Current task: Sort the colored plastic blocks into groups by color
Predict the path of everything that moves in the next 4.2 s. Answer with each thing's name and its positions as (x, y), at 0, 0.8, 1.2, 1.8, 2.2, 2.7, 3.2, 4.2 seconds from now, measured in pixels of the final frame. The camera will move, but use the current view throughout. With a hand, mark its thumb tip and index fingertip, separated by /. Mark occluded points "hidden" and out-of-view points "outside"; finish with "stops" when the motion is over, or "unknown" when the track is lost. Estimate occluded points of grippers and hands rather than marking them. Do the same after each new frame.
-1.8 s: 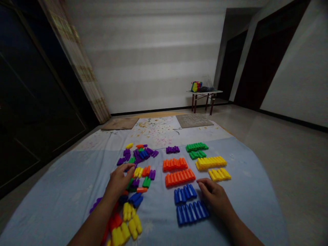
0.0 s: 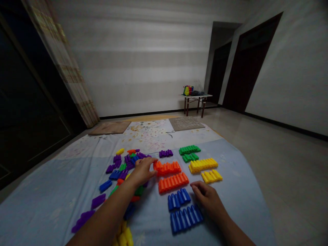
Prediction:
yellow plastic block: (129, 181) (129, 181) (129, 181) (129, 181) (129, 181) (144, 173) (148, 162) hidden
left hand: (155, 171)/(158, 161) (152, 166)/(152, 157) (126, 173)/(127, 170) (126, 182)/(131, 175) (135, 171)/(133, 171) (140, 175)/(138, 169) (142, 165)/(138, 161) (215, 178)/(208, 168)
right hand: (192, 186)/(190, 188) (192, 186)/(190, 188) (193, 188)/(190, 189) (193, 188)/(191, 189) (193, 187)/(190, 189) (193, 185)/(190, 187) (197, 186)/(193, 187) (203, 198)/(198, 198)

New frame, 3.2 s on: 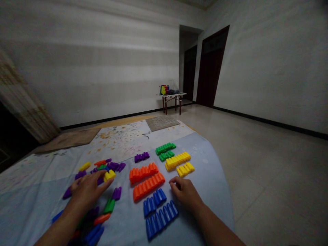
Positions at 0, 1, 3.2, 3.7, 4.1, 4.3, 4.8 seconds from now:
yellow plastic block: (109, 176) hidden (182, 172) stops
left hand: (111, 179)/(107, 174) (188, 172)/(182, 164) unknown
right hand: (172, 185)/(169, 186) (178, 195)/(174, 196) (162, 187)/(162, 182) unknown

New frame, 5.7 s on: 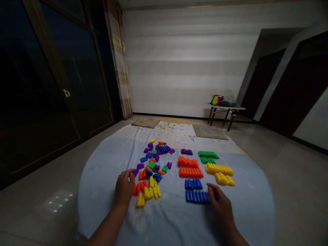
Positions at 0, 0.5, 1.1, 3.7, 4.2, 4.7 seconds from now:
yellow plastic block: (152, 182) (157, 181) (164, 181) (174, 188) (230, 175) (228, 175)
left hand: (133, 173)/(135, 171) (128, 179)/(130, 173) (129, 179)/(130, 173) unknown
right hand: (208, 189)/(206, 185) (149, 189)/(144, 185) (163, 184)/(163, 178) (177, 196)/(177, 184) (229, 174)/(232, 174) (232, 175)/(231, 175)

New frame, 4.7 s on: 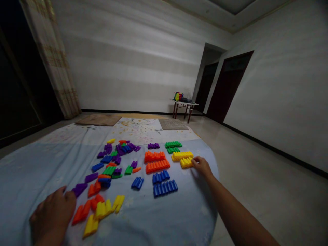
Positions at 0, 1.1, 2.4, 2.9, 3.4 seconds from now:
yellow plastic block: (118, 203) (122, 197) (124, 194) stops
yellow plastic block: (104, 209) (104, 209) (161, 166) (187, 158) (186, 161)
right hand: (193, 160)/(193, 160) (115, 206)/(113, 195) (164, 172)/(159, 160) (189, 162)/(184, 155) (189, 162)/(183, 158)

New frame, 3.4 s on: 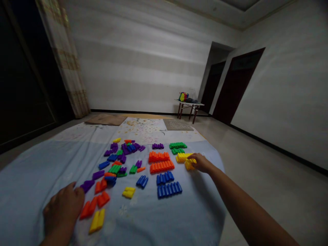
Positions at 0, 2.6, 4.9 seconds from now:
right hand: (194, 164)/(188, 159) (186, 151)/(180, 148) (185, 150)/(184, 149)

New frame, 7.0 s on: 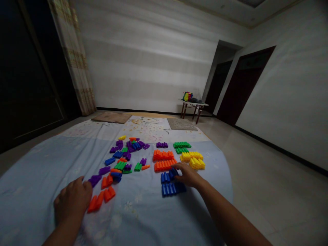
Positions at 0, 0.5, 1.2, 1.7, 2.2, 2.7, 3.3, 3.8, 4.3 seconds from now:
blue plastic block: (116, 176) (116, 176) (122, 175) (136, 188) (147, 173) (166, 176) stops
left hand: (86, 182)/(83, 178) (85, 183)/(82, 179) (83, 184)/(82, 180) (84, 184)/(82, 180) (84, 183)/(83, 179) (85, 182)/(83, 179) (84, 183)/(83, 180) (77, 187)/(77, 179) (74, 187)/(77, 181)
right hand: (177, 177)/(170, 167) (170, 173)/(165, 166) (126, 178)/(124, 174) (146, 186)/(136, 181) (148, 181)/(142, 169) (167, 183)/(162, 173) (153, 179)/(148, 171) (79, 214)/(81, 197) (96, 195)/(96, 190)

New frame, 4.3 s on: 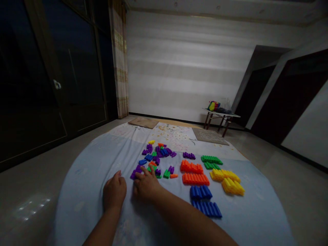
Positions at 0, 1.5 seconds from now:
left hand: (120, 177)/(121, 172) (141, 179)/(139, 173)
right hand: (135, 189)/(134, 184) (167, 178)/(161, 172)

